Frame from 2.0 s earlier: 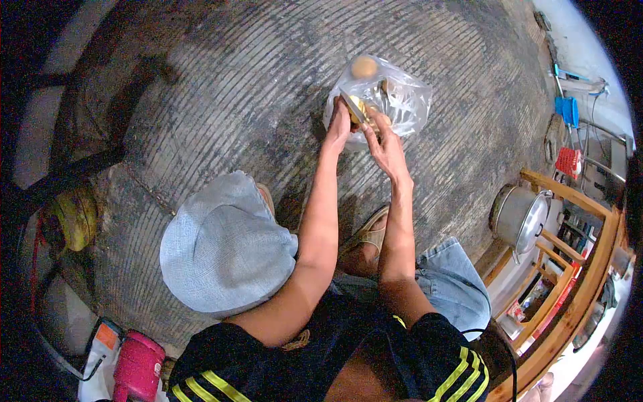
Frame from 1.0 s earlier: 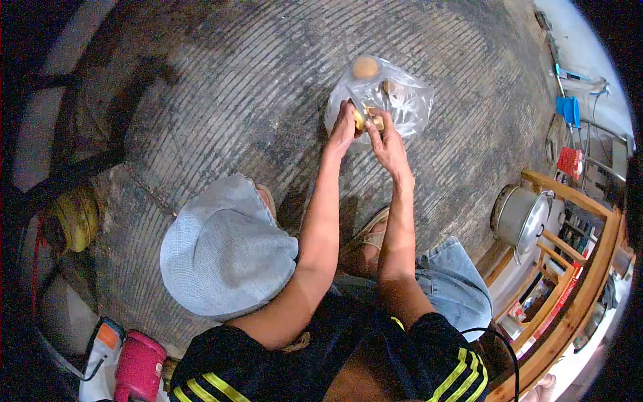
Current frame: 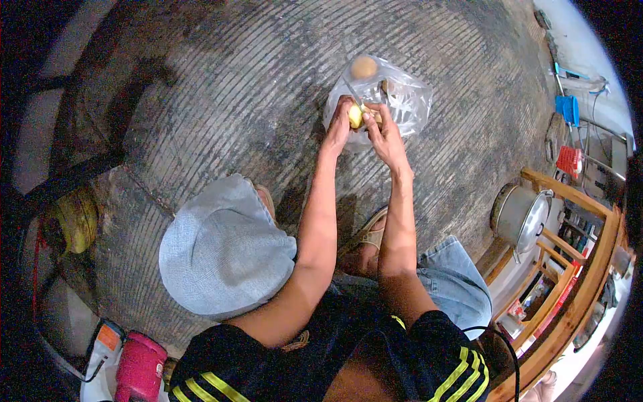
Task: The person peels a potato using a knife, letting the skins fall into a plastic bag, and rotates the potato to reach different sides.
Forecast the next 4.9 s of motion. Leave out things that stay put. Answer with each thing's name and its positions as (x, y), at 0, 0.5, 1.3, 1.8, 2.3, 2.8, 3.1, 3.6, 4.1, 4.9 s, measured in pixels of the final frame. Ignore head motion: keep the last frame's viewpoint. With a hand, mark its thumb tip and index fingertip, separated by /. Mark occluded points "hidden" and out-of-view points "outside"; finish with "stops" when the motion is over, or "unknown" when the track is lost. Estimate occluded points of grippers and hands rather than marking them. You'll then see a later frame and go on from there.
left hand: (346, 100)/(357, 103) (349, 101)/(362, 98) (333, 98)/(344, 97) (334, 99)/(342, 95) (347, 100)/(352, 102) (336, 96)/(350, 96) (332, 94)/(346, 94) (343, 97)/(352, 105) (345, 98)/(353, 101) (341, 100)/(350, 106)

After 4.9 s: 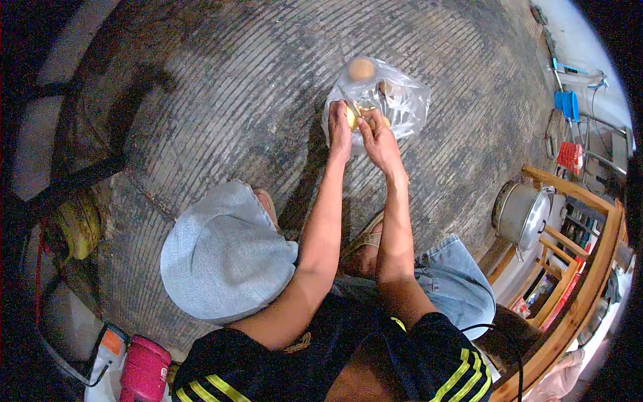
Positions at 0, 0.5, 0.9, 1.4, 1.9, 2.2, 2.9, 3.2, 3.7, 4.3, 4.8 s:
kitchen knife: (357, 113) (360, 111) (367, 113) (353, 117) (359, 113) (365, 111) (371, 114) (354, 117) (344, 116) (347, 113) (351, 114)
right hand: (359, 121)/(364, 113) (363, 120)/(364, 112) (373, 120)/(365, 117) (359, 125)/(359, 114) (362, 122)/(363, 114) (372, 119)/(364, 115) (376, 120)/(374, 110) (360, 127)/(364, 108) (354, 130)/(358, 106) (353, 129)/(360, 112) (359, 127)/(362, 114)

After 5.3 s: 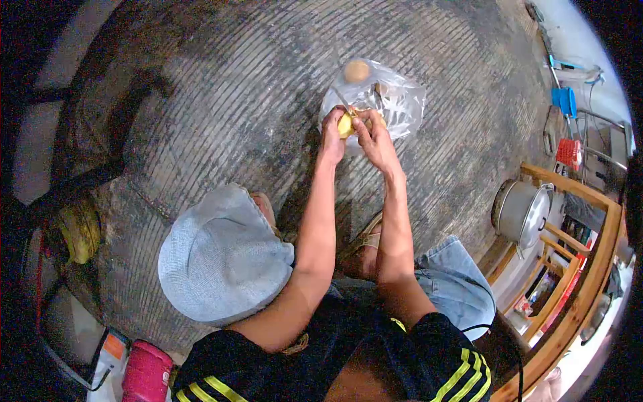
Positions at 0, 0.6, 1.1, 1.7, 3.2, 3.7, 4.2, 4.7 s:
partly peeled potato: (346, 125) (343, 122) (343, 112) (342, 113) (342, 112) (346, 119) (347, 113) (340, 109)
kitchen knife: (351, 114) (367, 112) (339, 117) (339, 118) (343, 116) (351, 113) (361, 113) (339, 115)
left hand: (337, 109)/(350, 108) (330, 107)/(345, 106) (329, 101)/(346, 101) (327, 102)/(341, 100) (325, 102)/(343, 102) (332, 102)/(347, 102) (328, 98)/(349, 98) (325, 102)/(339, 100)
right hand: (356, 123)/(360, 120) (374, 117)/(365, 122) (348, 131)/(354, 105) (349, 131)/(351, 108) (351, 131)/(353, 111) (357, 122)/(360, 111) (362, 123)/(362, 111) (349, 130)/(354, 105)

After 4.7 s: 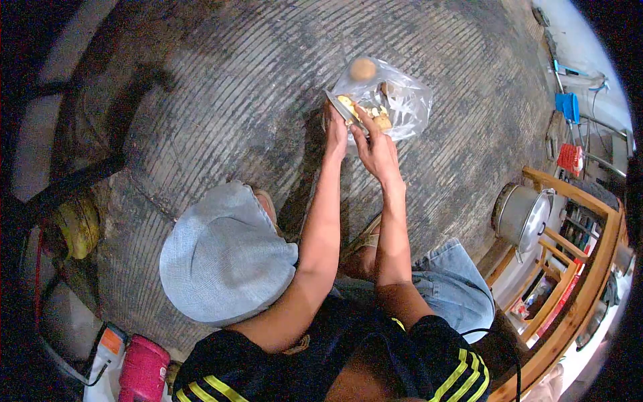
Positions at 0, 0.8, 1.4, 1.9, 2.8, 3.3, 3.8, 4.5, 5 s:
partly peeled potato: (346, 109) (353, 119) (353, 119) (351, 121) (349, 116) (351, 115) (355, 114) (350, 110) (354, 117)
kitchen knife: (346, 115) (357, 112) (363, 111) (360, 112) (351, 115) (352, 116) (383, 115) (352, 117) (363, 118)
left hand: (331, 101)/(345, 99) (335, 99)/(355, 101) (334, 97)/(356, 99) (337, 97)/(363, 103) (329, 98)/(355, 101) (330, 97)/(357, 101) (335, 96)/(363, 104) (330, 95)/(346, 96) (336, 97)/(357, 107)
right hand: (355, 130)/(361, 105) (364, 124)/(368, 114) (368, 122)/(372, 113) (365, 126)/(368, 118) (360, 128)/(366, 108) (359, 129)/(366, 116) (386, 117)/(374, 120) (360, 130)/(366, 110) (365, 125)/(371, 114)

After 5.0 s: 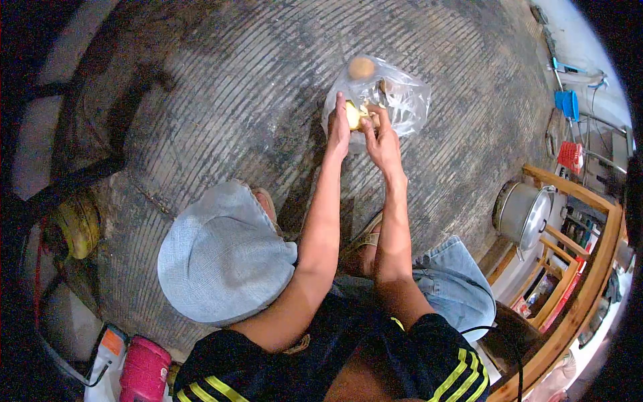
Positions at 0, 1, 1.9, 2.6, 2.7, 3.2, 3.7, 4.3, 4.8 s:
partly peeled potato: (353, 115) (349, 114) (346, 116) (357, 128) (361, 127) (368, 128) (372, 129) (370, 127) (369, 134)
kitchen knife: (362, 115) (379, 108) (387, 102) (376, 134) (372, 144) (376, 140) (374, 138) (370, 137) (374, 132)
left hand: (335, 95)/(355, 105) (326, 94)/(355, 100) (337, 104)/(340, 103) (347, 112)/(360, 116) (349, 114)/(363, 118) (357, 116)/(372, 120) (363, 116)/(378, 119) stops
right hand: (364, 121)/(369, 111) (379, 110)/(372, 119) (392, 117)/(386, 99) (389, 152)/(395, 130) (384, 160)/(389, 136) (389, 158)/(392, 134) (386, 153)/(390, 132) (385, 153)/(385, 127) (388, 146)/(389, 127)

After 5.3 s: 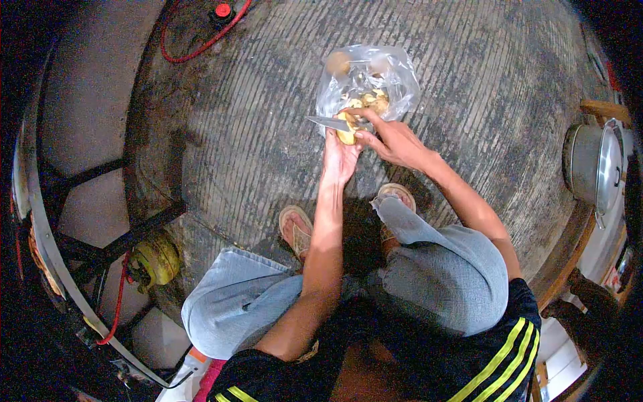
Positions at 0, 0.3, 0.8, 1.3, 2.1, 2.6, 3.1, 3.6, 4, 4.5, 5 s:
partly peeled potato: (347, 130) (350, 132) (347, 132) (347, 134) (347, 137) (326, 133) (332, 126) (336, 126) (337, 127) (346, 129) (346, 128)
kitchen knife: (340, 125) (343, 122) (343, 122) (342, 122) (341, 120) (359, 116) (331, 139) stops
left hand: (331, 120)/(346, 111) (333, 119)/(350, 111) (337, 120)/(349, 110) (337, 125)/(348, 113) (343, 138)/(346, 107) (302, 123)/(324, 116) (306, 122)/(335, 115) (310, 122)/(338, 117) (315, 120)/(338, 116) (327, 122)/(345, 119) (329, 122)/(344, 117)
right hand: (361, 135)/(356, 114) (363, 133)/(356, 112) (364, 132)/(357, 114) (360, 131)/(353, 113) (361, 133)/(356, 120) (363, 122)/(363, 96) (352, 150)/(341, 123) (356, 148)/(344, 122) (355, 149)/(345, 125) (355, 147)/(356, 129) (353, 147)/(348, 119)

